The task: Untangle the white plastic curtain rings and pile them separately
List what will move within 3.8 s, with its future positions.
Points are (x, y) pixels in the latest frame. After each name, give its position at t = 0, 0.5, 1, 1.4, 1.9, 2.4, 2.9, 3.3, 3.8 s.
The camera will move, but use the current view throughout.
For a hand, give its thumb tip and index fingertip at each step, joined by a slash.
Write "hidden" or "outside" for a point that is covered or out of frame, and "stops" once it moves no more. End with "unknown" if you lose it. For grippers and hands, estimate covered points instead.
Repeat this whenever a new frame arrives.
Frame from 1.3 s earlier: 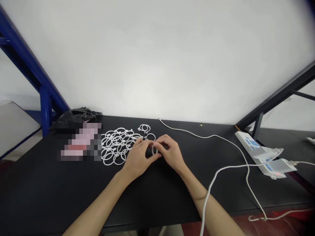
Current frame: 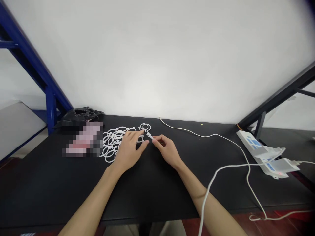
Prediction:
white plastic curtain ring: (152, 138) (149, 143) (149, 146) (139, 138) hidden hidden hidden hidden hidden
white plastic curtain ring: (144, 126) (144, 126) (144, 126) (144, 126) (154, 136) (150, 143) (152, 148) (146, 143) hidden
white plastic curtain ring: (147, 127) (147, 127) (147, 127) (147, 127) (156, 134) (155, 136) (155, 136) (155, 137) (159, 141)
left hand: (147, 140)/(145, 131) (152, 147)/(150, 136) (152, 149)/(151, 138) (138, 146)/(137, 135) (142, 146)/(139, 133) (151, 147)/(152, 136) (156, 151)/(155, 142) (150, 146)/(148, 138) (144, 142)/(143, 134)
right hand: (153, 140)/(153, 142) (153, 142)/(153, 137) (153, 140)/(153, 141) (147, 135)/(146, 128) (161, 138)/(159, 136) (158, 143)/(154, 146) (156, 142)/(156, 145) (155, 142)/(153, 137) (157, 143)/(159, 146)

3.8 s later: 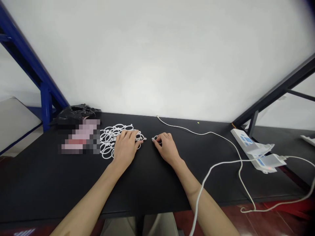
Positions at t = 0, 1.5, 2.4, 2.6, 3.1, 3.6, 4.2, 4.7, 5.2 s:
white plastic curtain ring: (157, 138) (143, 137) stops
left hand: (141, 139)/(140, 132) (137, 135)/(135, 126) (159, 158)/(162, 157) (159, 158)/(162, 157) (159, 158)/(161, 158) (160, 159)/(161, 158) (160, 159)/(161, 158) (159, 158)/(161, 158) (148, 142)/(150, 138)
right hand: (155, 140)/(156, 143) (159, 138)/(159, 137) (166, 136)/(167, 133) stops

